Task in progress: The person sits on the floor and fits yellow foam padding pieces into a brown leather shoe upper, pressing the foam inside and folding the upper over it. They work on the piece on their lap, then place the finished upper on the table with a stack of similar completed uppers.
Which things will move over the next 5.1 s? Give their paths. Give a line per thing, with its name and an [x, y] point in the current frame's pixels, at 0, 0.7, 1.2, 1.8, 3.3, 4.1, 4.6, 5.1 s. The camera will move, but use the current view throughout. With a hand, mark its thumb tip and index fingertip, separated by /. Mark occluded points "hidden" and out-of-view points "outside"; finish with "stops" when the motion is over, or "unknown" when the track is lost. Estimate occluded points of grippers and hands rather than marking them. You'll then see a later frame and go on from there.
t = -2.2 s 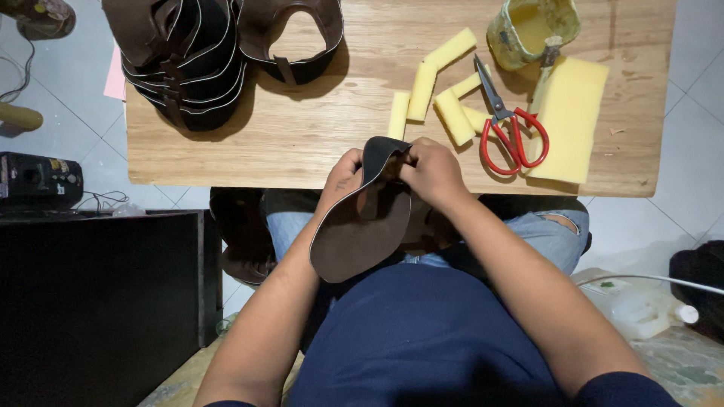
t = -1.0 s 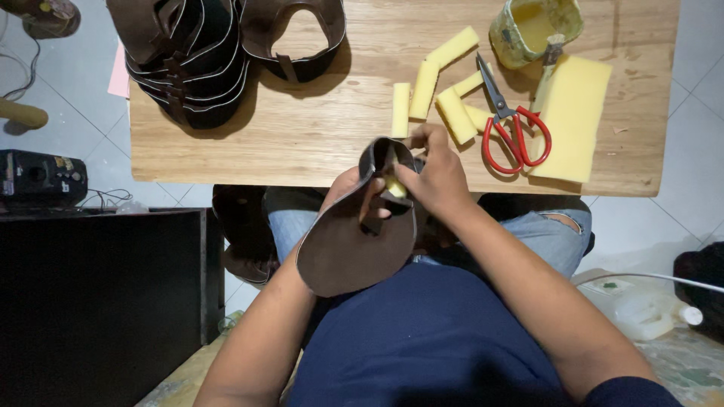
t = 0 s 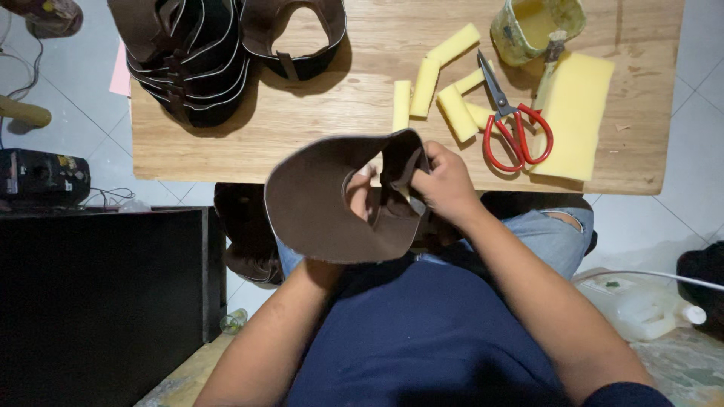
black and brown leather shoe upper: [337, 203] [346, 252] [381, 238] [356, 250] [376, 252] [379, 246] [378, 235] [339, 211]
left hand: [390, 181]/[399, 179] [394, 187]/[402, 183] [402, 197]/[408, 185] [397, 223]/[395, 187] [383, 177]/[383, 167] [378, 182]/[376, 170] [390, 192]/[391, 179] [375, 176]/[389, 175]
right hand: [401, 170]/[404, 160] [402, 184]/[410, 171] [403, 189]/[410, 179] [402, 196]/[422, 182] [394, 195]/[408, 180] [387, 199]/[396, 190] [394, 188]/[411, 186] [393, 185]/[406, 166]

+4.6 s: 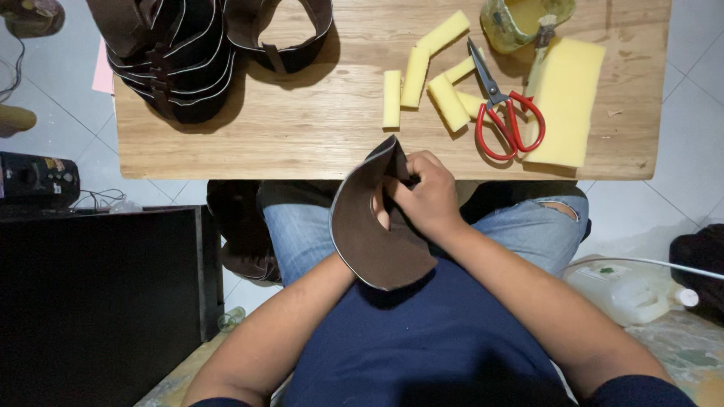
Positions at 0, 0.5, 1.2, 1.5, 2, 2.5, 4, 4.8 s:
black and brown leather shoe upper: [373, 228] [332, 206] [336, 212] [343, 214] [352, 250] [368, 247] [385, 205] [339, 223]
left hand: [384, 185]/[385, 171] [368, 169]/[382, 168] [361, 165]/[382, 171] [370, 165]/[387, 165] [382, 199]/[372, 163] [363, 175]/[357, 161] [372, 145]/[343, 128] [362, 145]/[367, 138]
right hand: [388, 181]/[404, 178] [386, 177]/[399, 158] [380, 186]/[387, 183] [384, 184]/[388, 177] [410, 164]/[412, 149] [387, 194]/[395, 179] [393, 165]/[397, 156] [401, 159]/[400, 153]

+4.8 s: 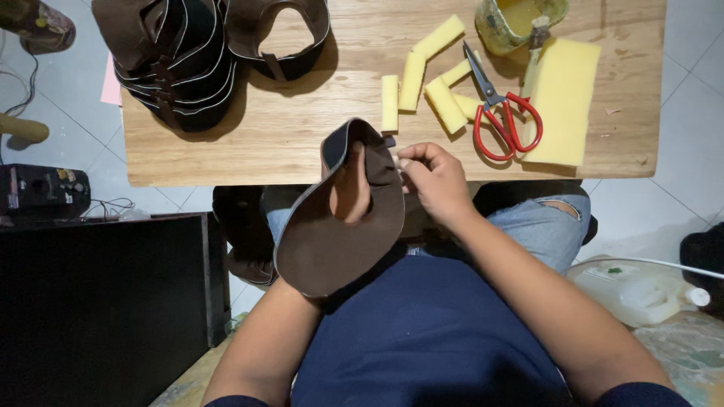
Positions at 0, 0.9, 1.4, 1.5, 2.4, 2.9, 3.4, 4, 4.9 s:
black and brown leather shoe upper: [342, 226] [338, 227] [339, 222] [340, 224] [349, 233] [359, 241] [390, 243] [425, 218] [417, 216]
left hand: [362, 149]/[367, 142] [393, 181]/[378, 190] [383, 190]/[377, 191] [386, 181]/[382, 181] [377, 177]/[369, 185] [376, 159]/[373, 154] [376, 170]/[370, 160] [377, 174]/[374, 166] [372, 170]/[367, 155]
right hand: [402, 162]/[401, 156] [397, 179]/[406, 164] [394, 177]/[402, 163] [395, 175]/[402, 161] [400, 178]/[407, 159] [397, 186]/[402, 157] [393, 177]/[397, 163] [392, 197]/[389, 178] [399, 195]/[397, 176]

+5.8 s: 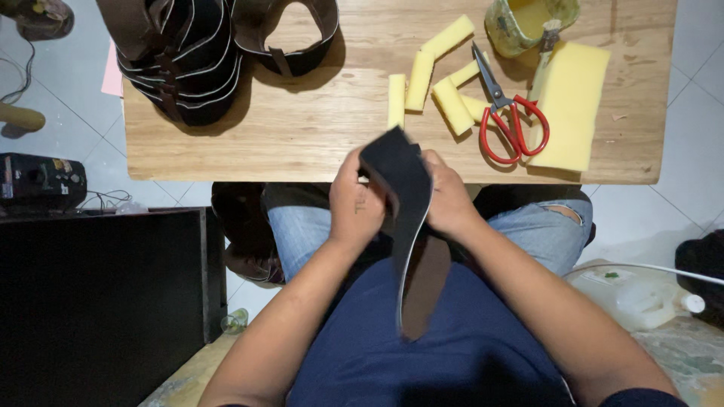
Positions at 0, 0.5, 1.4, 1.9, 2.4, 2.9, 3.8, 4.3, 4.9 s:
black and brown leather shoe upper: [409, 215] [382, 261] [388, 251] [387, 267] [388, 268] [395, 269] [398, 270] stops
left hand: [381, 166]/[377, 149] [382, 175]/[386, 170] [385, 192]/[369, 170] [380, 190]/[383, 201] [383, 193]/[384, 206] [387, 192]/[385, 207] [380, 186]/[377, 190] stops
right hand: [406, 178]/[397, 172] [394, 201]/[390, 196] [391, 209]/[394, 191] [394, 217]/[397, 206] [395, 215]/[404, 206] [393, 210]/[410, 186] [400, 203]/[414, 190] [404, 205]/[407, 196] [395, 207]/[407, 187]

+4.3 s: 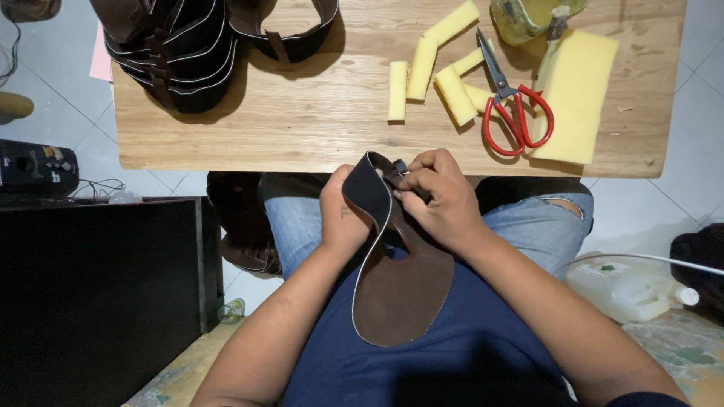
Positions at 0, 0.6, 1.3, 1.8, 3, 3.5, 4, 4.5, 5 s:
black and brown leather shoe upper: [399, 262] [399, 260] [398, 263] [405, 260] [402, 263] [386, 208] [403, 119] [429, 181] [432, 132]
left hand: [382, 177]/[372, 184] [381, 174]/[373, 183] [387, 187]/[381, 185] [392, 193]/[389, 178] [393, 187]/[385, 169] [378, 170]/[378, 156] [407, 197]/[412, 177] [396, 160]/[392, 156] [365, 158]/[360, 162]
right hand: [403, 197]/[406, 188] [395, 199]/[407, 179] [396, 196]/[407, 184] [402, 186]/[417, 179] [406, 179]/[413, 173] [399, 199]/[405, 193] [433, 148]/[441, 133] [416, 165]/[415, 155] [429, 151]/[413, 155]

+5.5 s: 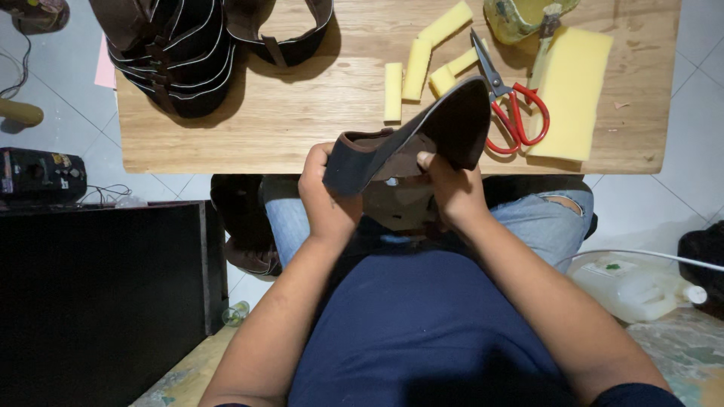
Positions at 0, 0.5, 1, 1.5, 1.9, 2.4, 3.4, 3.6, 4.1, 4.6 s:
black and brown leather shoe upper: [409, 138] [386, 150] [410, 131] [407, 181] [395, 193] [412, 108] [315, 208] [306, 229] [380, 290] [407, 286]
left hand: [354, 159]/[346, 155] [351, 163]/[345, 148] [373, 176]/[379, 167] [383, 167]/[401, 173] [366, 153]/[397, 154] [361, 186]/[384, 188] [387, 189]/[394, 172] [380, 189]/[389, 173] [400, 202]/[401, 183] [393, 185]/[396, 186]
right hand: [424, 156]/[420, 140] [414, 164]/[422, 141] [426, 210]/[425, 171] [412, 233]/[402, 204] [417, 227]/[415, 191] [489, 187]/[451, 191] [412, 264]/[399, 229] [440, 190]/[437, 166] [420, 174]/[412, 164] [410, 200]/[417, 191]

